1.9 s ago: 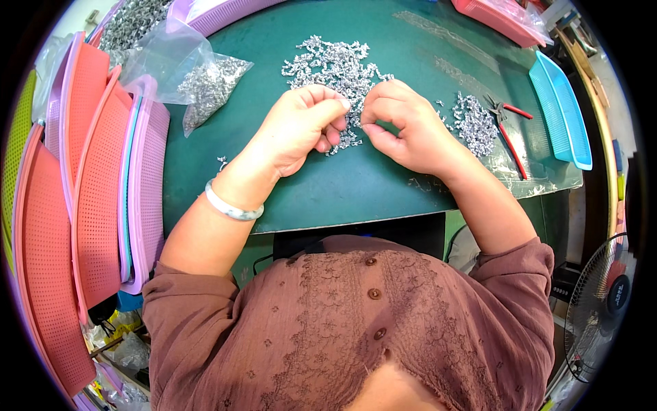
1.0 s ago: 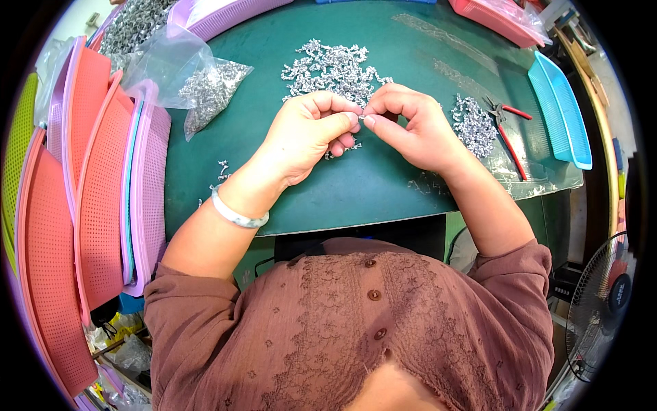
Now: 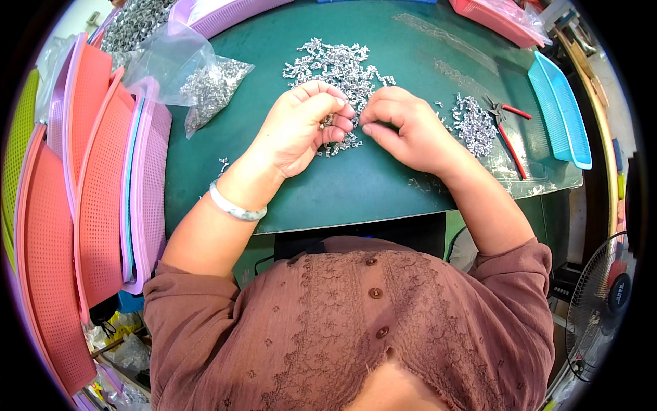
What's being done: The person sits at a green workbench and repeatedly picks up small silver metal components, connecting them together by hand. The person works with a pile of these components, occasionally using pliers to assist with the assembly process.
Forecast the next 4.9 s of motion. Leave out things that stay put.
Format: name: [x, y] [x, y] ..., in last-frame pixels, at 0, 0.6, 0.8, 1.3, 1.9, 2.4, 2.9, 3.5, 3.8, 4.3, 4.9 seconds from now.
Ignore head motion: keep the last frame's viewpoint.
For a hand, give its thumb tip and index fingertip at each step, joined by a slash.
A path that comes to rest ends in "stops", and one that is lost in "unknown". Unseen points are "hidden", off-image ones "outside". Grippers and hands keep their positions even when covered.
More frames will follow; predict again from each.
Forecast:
small silver metal component: hidden hidden hidden hidden hidden hidden hidden hidden hidden [364, 131] [364, 115]
left hand: [338, 101]/[344, 98] [354, 117]/[357, 126] [358, 122]/[358, 128] [344, 102]/[347, 106] [348, 104]/[350, 109] [359, 115]/[361, 120] [357, 114]/[362, 118] [349, 106]/[353, 109] [332, 99]/[342, 94] [341, 102]/[349, 104] [356, 115]/[359, 120]
right hand: [372, 126]/[369, 124] [375, 124]/[379, 119] [374, 123]/[379, 116] [376, 120]/[373, 114] [370, 116]/[367, 111] [372, 115]/[364, 111] [374, 114]/[365, 99] [374, 114]/[366, 100] [375, 129]/[370, 124] [376, 131]/[375, 126] [375, 118]/[373, 111]

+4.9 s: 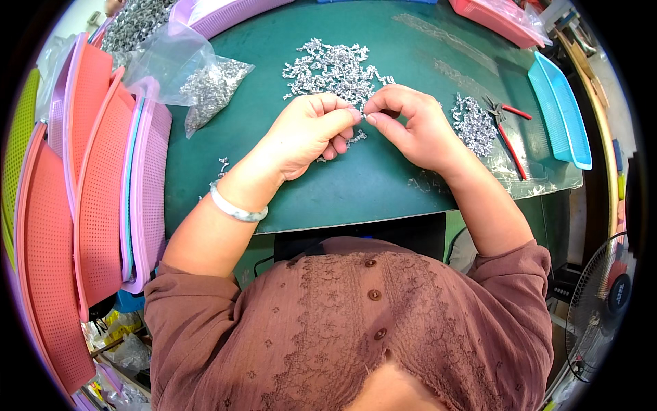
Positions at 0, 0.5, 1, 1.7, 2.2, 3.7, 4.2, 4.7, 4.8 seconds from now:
small silver metal component: hidden hidden hidden [362, 127] [362, 114] hidden hidden hidden hidden
left hand: [355, 115]/[358, 120] [358, 113]/[359, 118] [357, 117]/[360, 115] [346, 109]/[351, 108] [355, 114]/[358, 121] [356, 121]/[357, 127] [359, 117]/[360, 118] [336, 101]/[342, 99] [332, 98]/[340, 95]

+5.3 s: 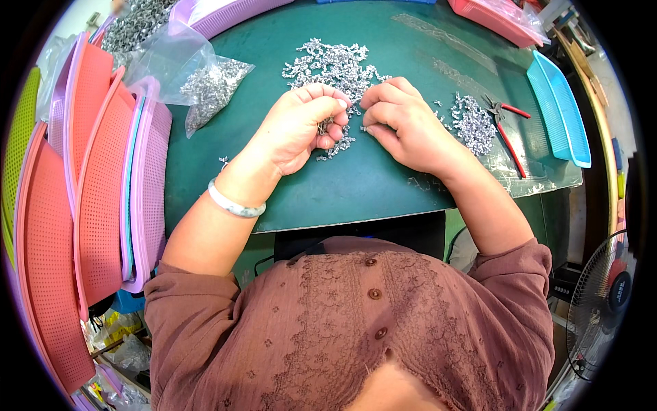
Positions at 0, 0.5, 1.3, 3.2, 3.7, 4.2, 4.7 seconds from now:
handful of small silver metal components: [324, 125] [335, 140] [330, 137] [325, 129] [324, 126] stops
small silver metal component: hidden hidden hidden [386, 127] [365, 112] [352, 105] [355, 102]
left hand: [342, 102]/[347, 104] [358, 114]/[359, 123] [354, 112]/[353, 112] [344, 106]/[353, 106] [357, 111]/[356, 114] [342, 99]/[343, 108] [345, 95]/[349, 114]
right hand: [375, 126]/[372, 122] [374, 120]/[372, 110] [380, 112]/[372, 94] [399, 125]/[394, 121] [374, 111]/[372, 109] [363, 107]/[358, 102] [367, 106]/[363, 103]

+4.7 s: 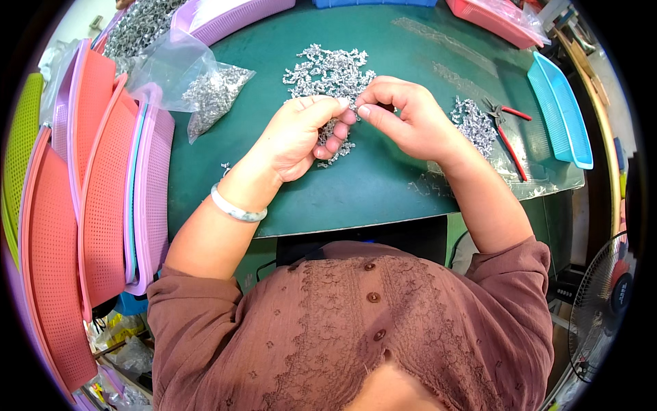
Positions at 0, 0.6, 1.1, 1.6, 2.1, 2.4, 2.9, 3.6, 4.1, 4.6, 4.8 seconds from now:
small silver metal component: [354, 108] [354, 109] [356, 110] [395, 130] hidden hidden hidden hidden hidden hidden hidden
left hand: [344, 102]/[349, 120] [346, 106]/[349, 116] [348, 105]/[350, 109] [343, 101]/[348, 109] [344, 94]/[365, 113] [348, 106]/[361, 118] [354, 112]/[359, 121] [353, 115]/[356, 114] [351, 113]/[354, 115] [339, 109]/[351, 110] [345, 109]/[352, 115]
right hand: [366, 112]/[362, 109] [365, 112]/[360, 109] [368, 111]/[362, 106] [402, 125]/[402, 115] [381, 110]/[376, 104] [395, 104]/[394, 99] [377, 114]/[378, 109] [374, 118]/[372, 110] [378, 112]/[378, 105] [382, 118]/[385, 116] [378, 117]/[382, 114]

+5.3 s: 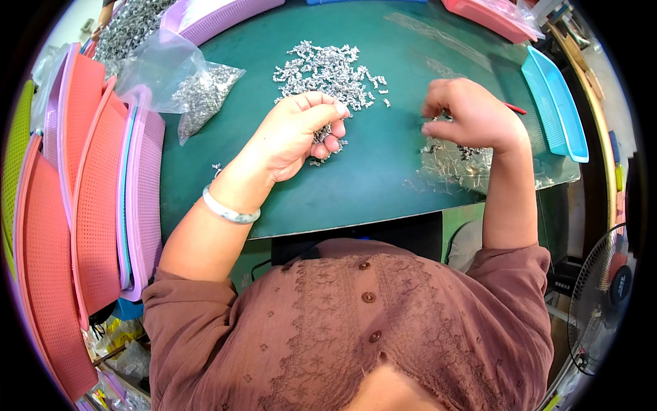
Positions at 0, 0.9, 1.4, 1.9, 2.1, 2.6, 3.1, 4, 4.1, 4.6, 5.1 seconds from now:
left hand: [341, 107]/[346, 114] [347, 110]/[350, 117] [349, 113]/[351, 116] [346, 112]/[349, 112] [333, 104]/[341, 106] [329, 97]/[333, 106] [336, 99]/[339, 108] [348, 109]/[349, 111] [349, 109]/[349, 113] [342, 101]/[345, 113] [342, 103]/[346, 119]
right hand: [432, 125]/[434, 117] [361, 109]/[358, 105] [362, 112]/[361, 108] [366, 112]/[362, 107] [371, 105]/[364, 100] [380, 112]/[374, 107] [371, 116]/[373, 112] [361, 113]/[359, 113] stops

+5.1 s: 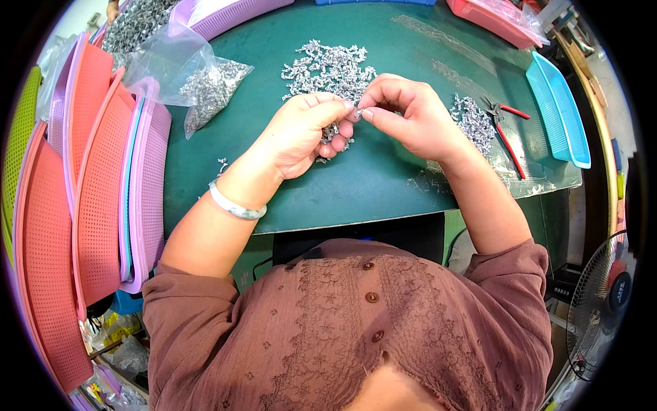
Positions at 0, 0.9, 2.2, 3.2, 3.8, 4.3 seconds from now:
handful of small silver metal components: [330, 133] [320, 122] [330, 136] stops
left hand: [350, 102]/[353, 117] [335, 101]/[342, 97] [353, 113]/[355, 114] [349, 107]/[354, 115] stops
right hand: [369, 113]/[365, 112] [373, 124]/[375, 121] [384, 107]/[377, 105] [372, 116]/[371, 109] stops

